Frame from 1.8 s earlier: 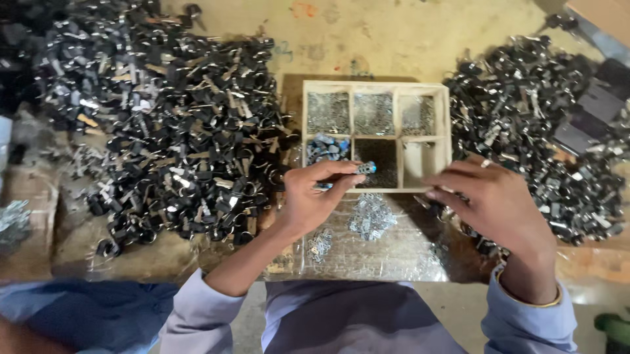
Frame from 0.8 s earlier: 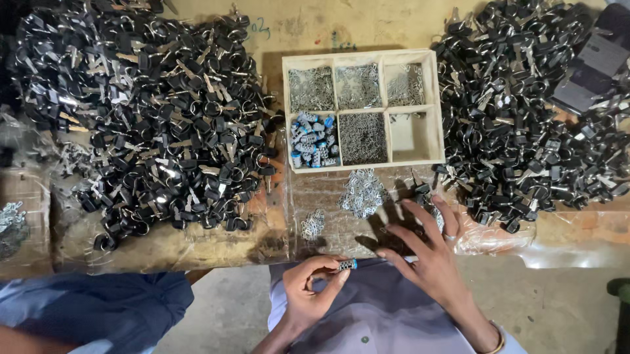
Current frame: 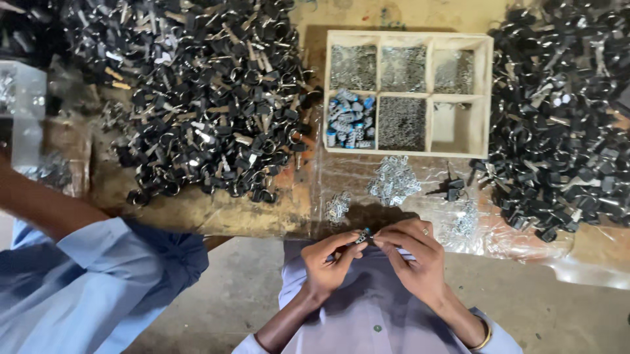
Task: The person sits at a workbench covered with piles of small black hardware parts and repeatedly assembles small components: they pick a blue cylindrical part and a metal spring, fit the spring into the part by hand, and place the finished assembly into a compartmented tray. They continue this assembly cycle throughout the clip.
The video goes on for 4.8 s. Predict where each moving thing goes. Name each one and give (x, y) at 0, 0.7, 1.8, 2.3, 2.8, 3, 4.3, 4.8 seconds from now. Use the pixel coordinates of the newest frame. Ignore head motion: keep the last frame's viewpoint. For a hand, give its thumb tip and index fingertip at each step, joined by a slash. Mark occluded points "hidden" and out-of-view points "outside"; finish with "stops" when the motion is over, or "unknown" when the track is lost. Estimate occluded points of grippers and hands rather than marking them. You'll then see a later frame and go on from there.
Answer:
blue-tipped lock cylinder: (363, 236) (338, 232) (330, 235) (334, 234) (360, 235) (362, 234) (360, 235) (369, 237)
left hand: (359, 245)/(355, 233) (335, 241)/(329, 231) (329, 247)/(323, 236) (333, 244)/(326, 234) (357, 246)/(352, 235) (359, 246)/(354, 234) (357, 246)/(353, 235) (362, 248)/(360, 238)
right hand: (383, 244)/(382, 236) (356, 232)/(357, 213) (347, 246)/(344, 230) (364, 249)/(358, 236) (398, 227)/(398, 218) (383, 236)/(379, 225) (390, 258)/(385, 248) (377, 248)/(380, 239)

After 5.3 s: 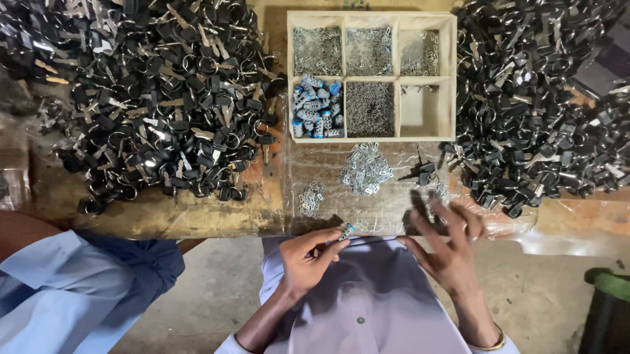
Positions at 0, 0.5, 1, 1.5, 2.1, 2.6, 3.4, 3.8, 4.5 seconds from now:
blue-tipped lock cylinder: (346, 232) (343, 225) (343, 226) (343, 227) (328, 225) (337, 224) (338, 225) (343, 225) (349, 244)
left hand: (343, 244)/(337, 233) (339, 237)/(334, 224) (336, 237)/(333, 226) (337, 237)/(334, 229) (324, 238)/(318, 225) (333, 236)/(329, 222) (336, 237)/(330, 224) (337, 239)/(333, 227) (343, 245)/(347, 237)
right hand: (407, 242)/(413, 222) (365, 236)/(364, 227) (353, 237)/(357, 228) (351, 239)/(350, 228) (356, 238)/(362, 212) (363, 241)/(363, 233) (363, 230)/(361, 222) (349, 237)/(356, 225) (423, 188)/(431, 175)

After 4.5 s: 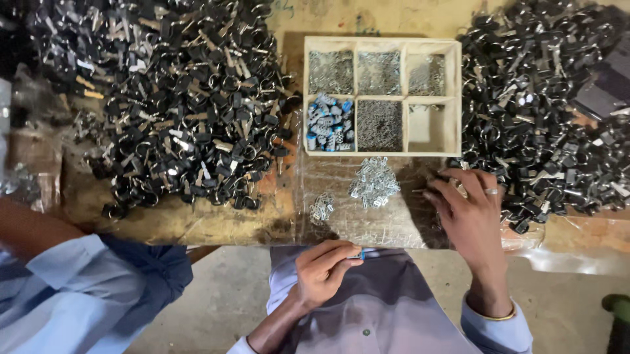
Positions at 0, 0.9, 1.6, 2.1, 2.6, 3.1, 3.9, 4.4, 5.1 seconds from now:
blue-tipped lock cylinder: hidden hidden hidden hidden hidden hidden (352, 124) (367, 124) (370, 126)
black-headed keys on a ring: hidden hidden hidden hidden (507, 185) (432, 174) hidden hidden hidden
left hand: (352, 256)/(356, 248) (356, 253)/(355, 247) (353, 244)/(351, 226) (353, 140)/(356, 127) (341, 130)/(343, 117) (347, 138)/(339, 132) (346, 121)/(351, 106) (361, 138)/(361, 119) (364, 139)/(361, 124)
right hand: (431, 202)/(438, 188) (368, 260)/(368, 245) (503, 175)/(515, 157) (485, 201)/(494, 188) (510, 182)/(521, 181) (429, 188)/(436, 169) (374, 136)/(376, 129) (386, 121)/(388, 112) (382, 128)/(377, 118)

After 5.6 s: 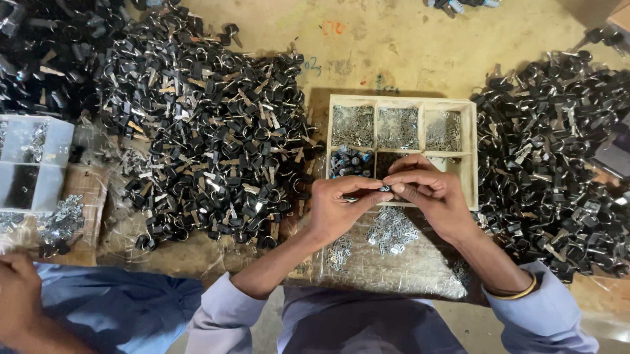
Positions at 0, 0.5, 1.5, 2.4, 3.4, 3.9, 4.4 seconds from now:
right hand: (396, 190)/(388, 181) (396, 191)/(396, 184) (408, 180)/(406, 171) (398, 195)/(391, 189) (410, 177)/(411, 169) (397, 187)/(392, 180) (406, 175)/(408, 169)

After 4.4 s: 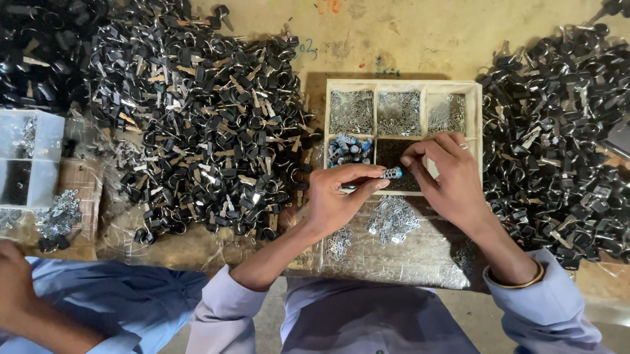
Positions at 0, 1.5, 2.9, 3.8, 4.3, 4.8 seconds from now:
right hand: (408, 160)/(410, 154) (400, 184)/(392, 172) (403, 173)/(407, 140) (401, 171)/(400, 162) (403, 182)/(400, 171) (408, 182)/(401, 173)

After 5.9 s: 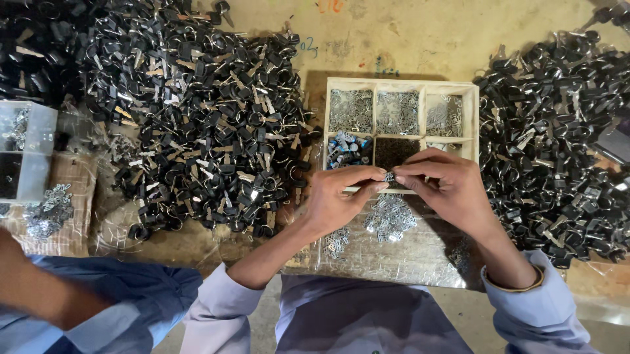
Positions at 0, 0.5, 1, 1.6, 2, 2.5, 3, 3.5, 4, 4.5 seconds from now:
blue-tipped lock cylinder: (390, 176) (387, 175) (388, 175) (372, 223) (368, 284) (362, 280) (364, 278) (368, 276) (373, 278) (360, 274)
left hand: (380, 186)/(384, 172) (377, 183)/(379, 170) (378, 182)/(378, 171) (363, 230)/(362, 217) (361, 289)/(364, 276) (356, 289)/(358, 274) (360, 285)/(360, 272) (366, 285)/(363, 270) (366, 287)/(365, 277) (356, 284)/(354, 271)
right hand: (403, 178)/(397, 166) (404, 183)/(393, 168) (430, 189)/(422, 176) (445, 261)/(456, 249) (430, 284)/(445, 266) (429, 301)/(432, 289) (410, 285)/(407, 273) (388, 285)/(382, 274) (385, 289)/(384, 277) (419, 301)/(415, 291)

